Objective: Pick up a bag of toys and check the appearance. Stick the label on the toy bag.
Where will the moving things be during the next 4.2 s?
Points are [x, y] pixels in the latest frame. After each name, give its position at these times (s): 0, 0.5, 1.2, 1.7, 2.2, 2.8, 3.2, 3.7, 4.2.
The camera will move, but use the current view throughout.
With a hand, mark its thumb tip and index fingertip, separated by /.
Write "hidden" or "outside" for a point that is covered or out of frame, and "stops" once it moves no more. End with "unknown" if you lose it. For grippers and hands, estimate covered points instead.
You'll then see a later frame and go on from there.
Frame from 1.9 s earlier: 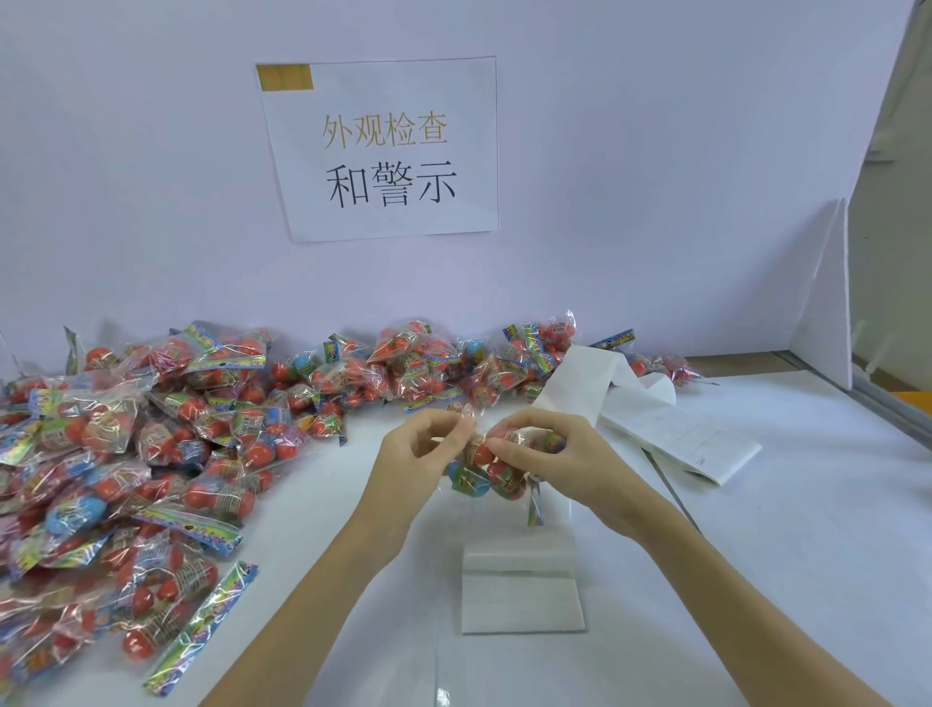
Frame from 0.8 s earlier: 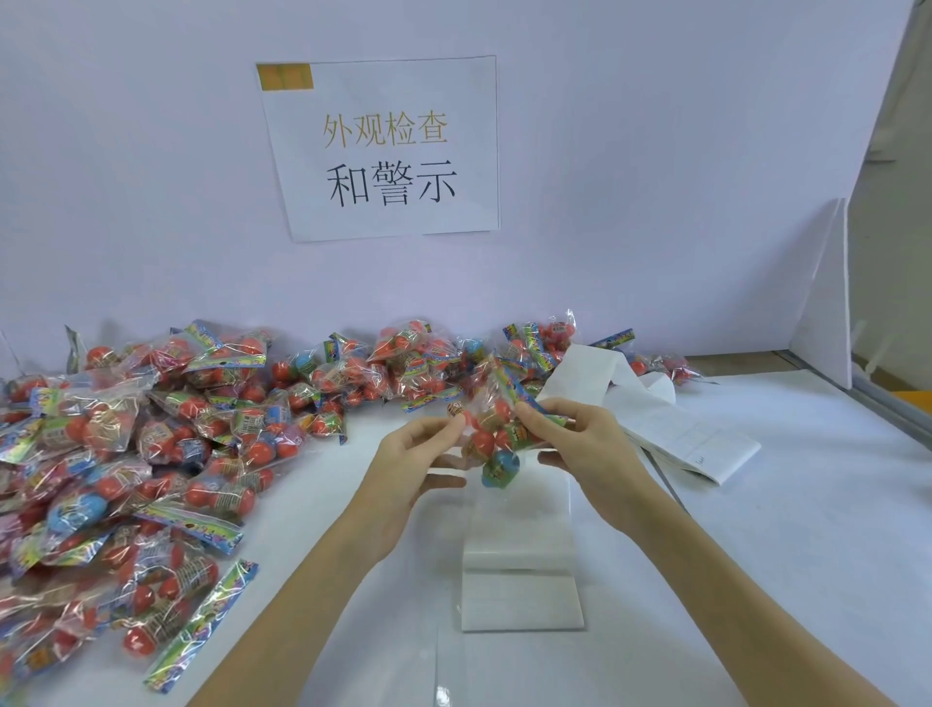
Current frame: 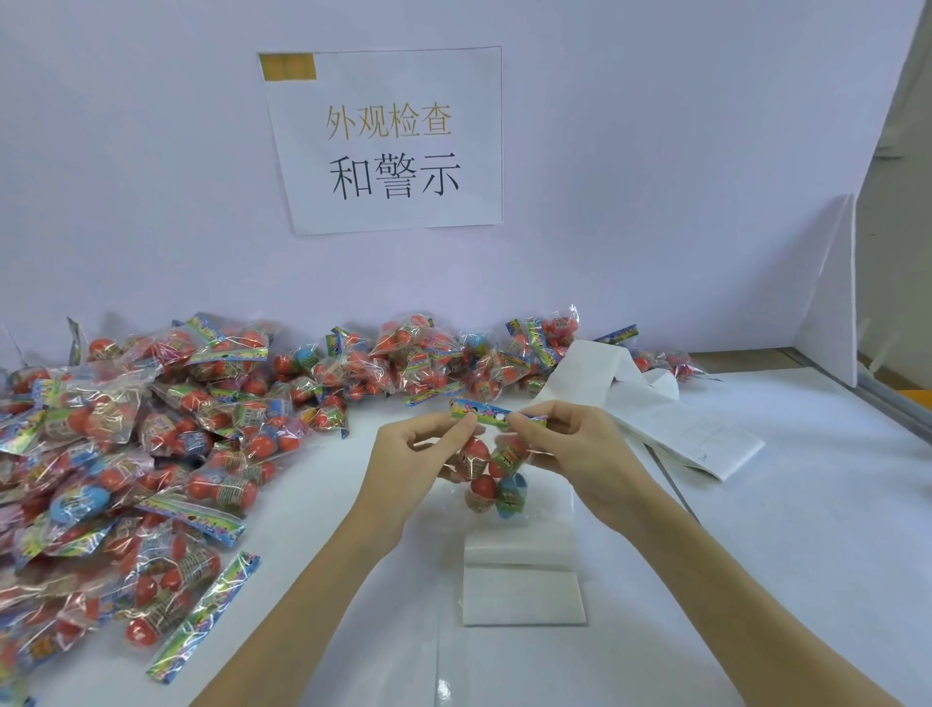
toy bag with red and light blue toys: [491, 459] [493, 430] [495, 433] [468, 420] [482, 402] [444, 394] [438, 388] [463, 389] [455, 385]
long white folded strip of labels: [521, 525] [521, 525] [521, 525] [521, 525] [521, 525] [512, 478] [513, 468] [499, 474] [507, 470]
left hand: [474, 415]/[482, 422] [446, 407]/[468, 405] [456, 403]/[452, 401] [463, 418]/[454, 395] [470, 418]/[458, 399] [438, 423]/[465, 413] [446, 420]/[457, 397] [454, 391]/[453, 413] [437, 395]/[437, 391]
right hand: [510, 414]/[506, 424] [506, 415]/[501, 418] [536, 385]/[512, 403] [503, 417]/[505, 393] [525, 411]/[513, 416] [510, 462]/[519, 455] [515, 443]/[511, 421] [490, 451]/[475, 424] [500, 444]/[512, 440]

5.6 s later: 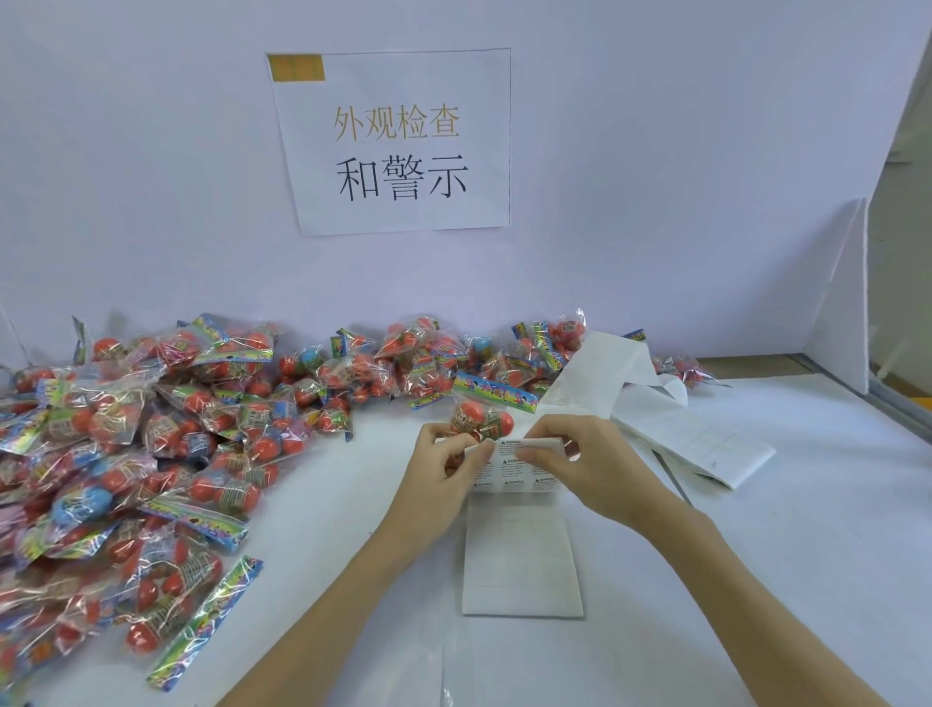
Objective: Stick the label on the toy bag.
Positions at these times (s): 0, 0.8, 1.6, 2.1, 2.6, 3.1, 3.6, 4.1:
toy bag with red and light blue toys: [484, 413] [476, 411] [475, 399] [481, 402] [478, 403] [483, 399] [489, 399] [497, 387]
long white folded strip of labels: [515, 469] [504, 471] [510, 509] stops
left hand: [490, 438]/[489, 469] [471, 428]/[491, 455] [478, 427]/[472, 382] [495, 445]/[449, 371] [494, 433]/[446, 370] [488, 429]/[451, 390] [474, 422]/[478, 412] [453, 408]/[473, 390]
right hand: [518, 449]/[526, 459] [503, 447]/[493, 440] [511, 423]/[512, 389] [514, 427]/[524, 383] [507, 432]/[519, 390] [512, 423]/[506, 432] [516, 415]/[507, 416] [528, 413]/[506, 402]

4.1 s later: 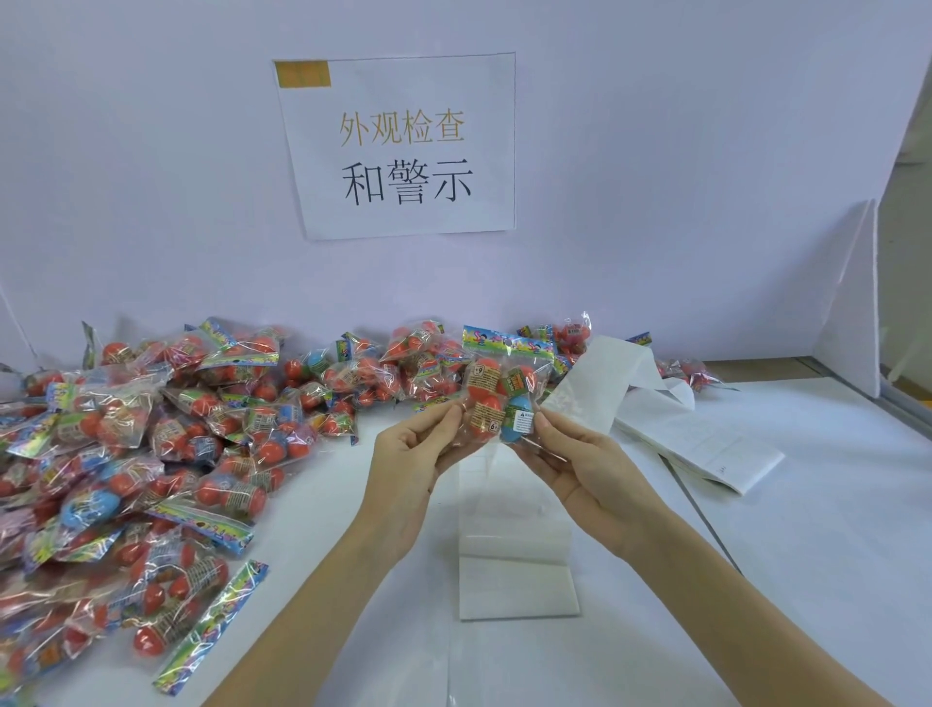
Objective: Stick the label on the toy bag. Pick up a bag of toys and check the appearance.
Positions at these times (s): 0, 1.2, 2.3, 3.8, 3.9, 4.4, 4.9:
toy bag with red and light blue toys: [502, 391] [480, 441] hidden hidden hidden hidden hidden
toy bag with red and dark blue toys: [280, 437] [280, 437] [280, 437] [500, 447] [500, 447] [505, 403] [509, 406]
left hand: [459, 412]/[478, 394] [454, 411]/[459, 417] [323, 458]/[300, 415] [462, 417]/[473, 415] [460, 415]/[469, 414] [465, 412]/[475, 395] [479, 427]/[474, 413]
right hand: [534, 417]/[512, 406] [528, 410]/[511, 424] [561, 388]/[523, 387] [529, 407]/[524, 418] [537, 404]/[532, 422] [529, 411]/[533, 422] [539, 406]/[540, 411]

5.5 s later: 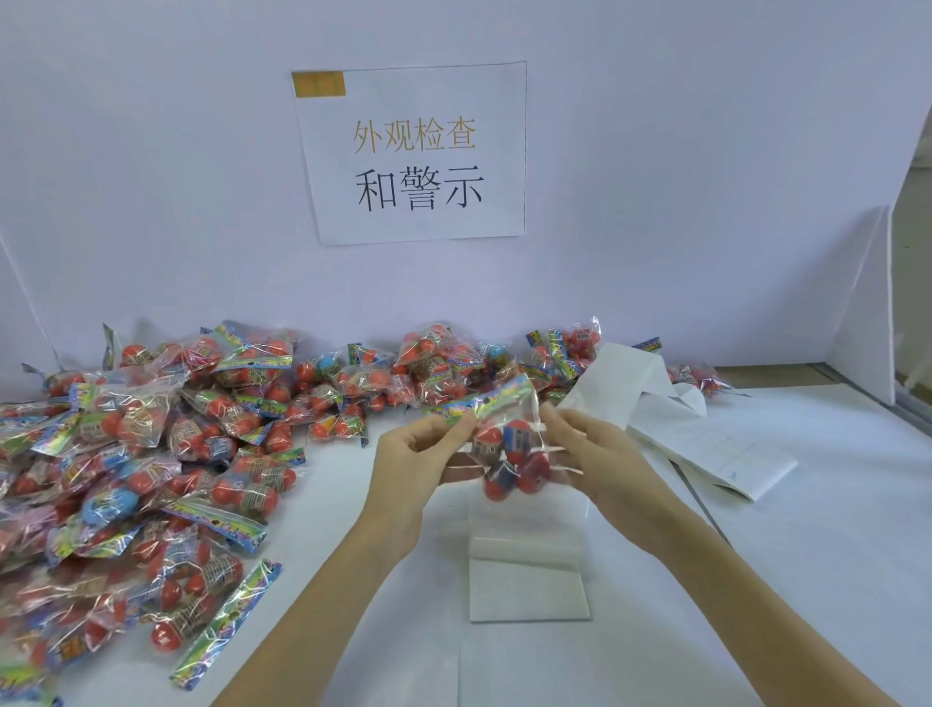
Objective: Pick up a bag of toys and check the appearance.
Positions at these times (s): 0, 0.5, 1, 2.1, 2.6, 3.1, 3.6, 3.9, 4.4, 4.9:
toy bag with red and dark blue toys: [505, 442] [495, 461] [461, 430] [488, 474] [503, 424] [515, 406] [506, 416] [512, 409] [472, 427] [438, 419]
long white folded strip of labels: [529, 520] [529, 520] [529, 520] [529, 520] [529, 520] [529, 520] [529, 520] [529, 520] [529, 520] [518, 490]
left hand: [475, 420]/[485, 432] [477, 417]/[486, 428] [428, 396]/[436, 415] [470, 415]/[483, 417] [450, 387]/[466, 394] [487, 440]/[482, 420] [473, 434]/[481, 424] [504, 428]/[500, 412] [474, 420]/[476, 411] [431, 425]/[456, 415]
right hand: [540, 412]/[519, 425] [530, 422]/[510, 438] [511, 455]/[502, 448] [517, 439]/[515, 445] [524, 442]/[528, 418] [527, 436]/[517, 434] [532, 428]/[511, 433] [512, 450]/[521, 429] [514, 453]/[510, 463] [529, 472]/[529, 475]

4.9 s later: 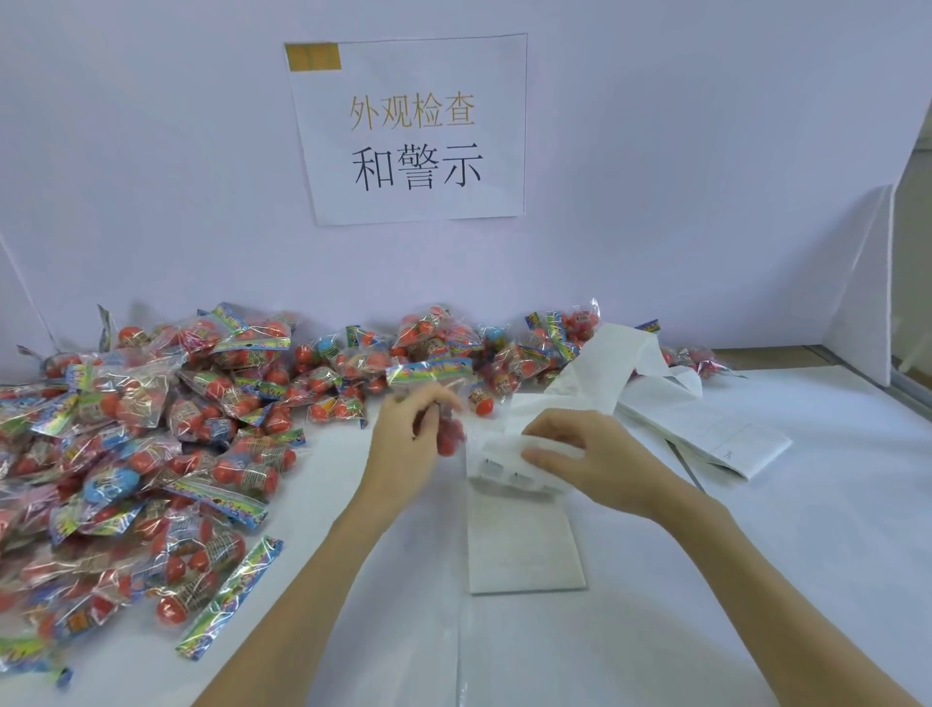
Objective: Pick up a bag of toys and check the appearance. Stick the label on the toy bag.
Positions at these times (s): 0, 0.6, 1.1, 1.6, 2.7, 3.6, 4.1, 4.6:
toy bag with red and dark blue toys: [437, 401] [446, 407] [461, 409] [461, 406] [448, 403] [473, 404] stops
long white folded strip of labels: [517, 466] [516, 441] [512, 441] [511, 452] [505, 447] [527, 495] stops
left hand: [430, 405]/[455, 395] [468, 410]/[474, 425] [494, 429]/[482, 431] [489, 426]/[494, 429] [476, 410]/[481, 426] [488, 421]/[495, 378] [496, 427]/[497, 377] [494, 425]/[473, 347]
right hand: [528, 451]/[527, 454] [533, 440]/[534, 381] [532, 430]/[531, 395] [530, 431]/[524, 410] [531, 397]/[526, 392] [517, 427]/[515, 391] [516, 427]/[518, 391] [518, 408]/[506, 420]

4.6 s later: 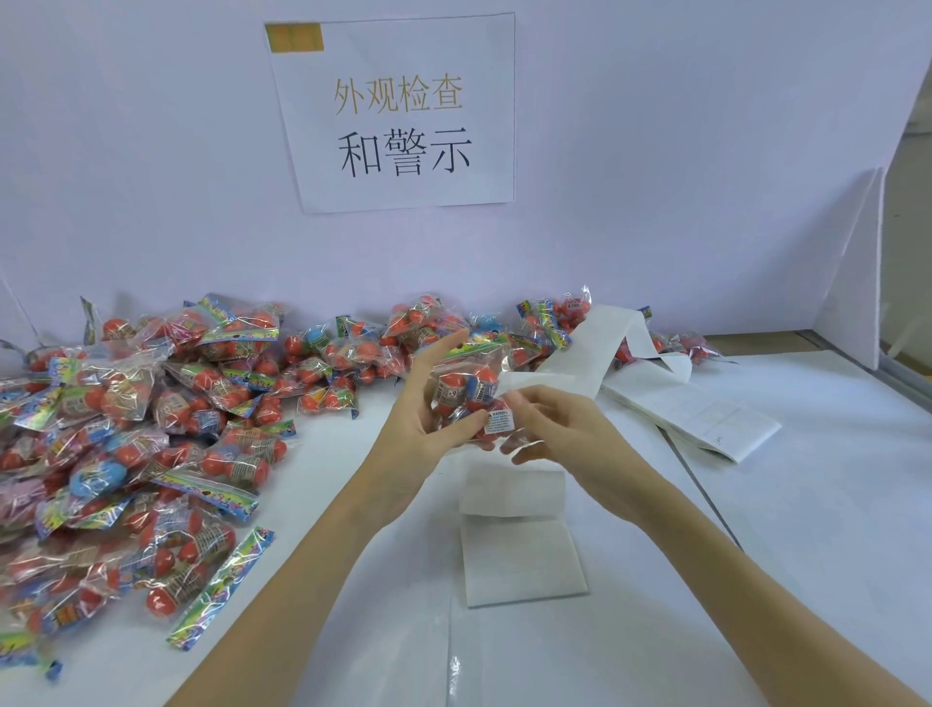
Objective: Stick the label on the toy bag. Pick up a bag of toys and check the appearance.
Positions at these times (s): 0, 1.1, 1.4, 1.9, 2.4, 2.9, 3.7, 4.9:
toy bag with red and dark blue toys: [469, 394] [471, 404] [487, 415] hidden hidden hidden hidden hidden
toy bag with red, blue and purple toys: [329, 399] [329, 399] [329, 399] [329, 399] [346, 404] [479, 414] [499, 428] [530, 410]
left hand: [484, 413]/[462, 334] [461, 383]/[462, 378] [426, 362]/[444, 381] [367, 419]/[334, 377] [363, 431]/[350, 411] [461, 389]/[476, 387] [460, 389]/[470, 383] [474, 385]/[484, 370]
right hand: [508, 396]/[496, 407] [489, 430]/[498, 428] [509, 416]/[501, 430] [593, 339]/[558, 336] [541, 384]/[517, 388] [523, 380]/[503, 370] [525, 390]/[517, 403] [559, 360]/[556, 390]

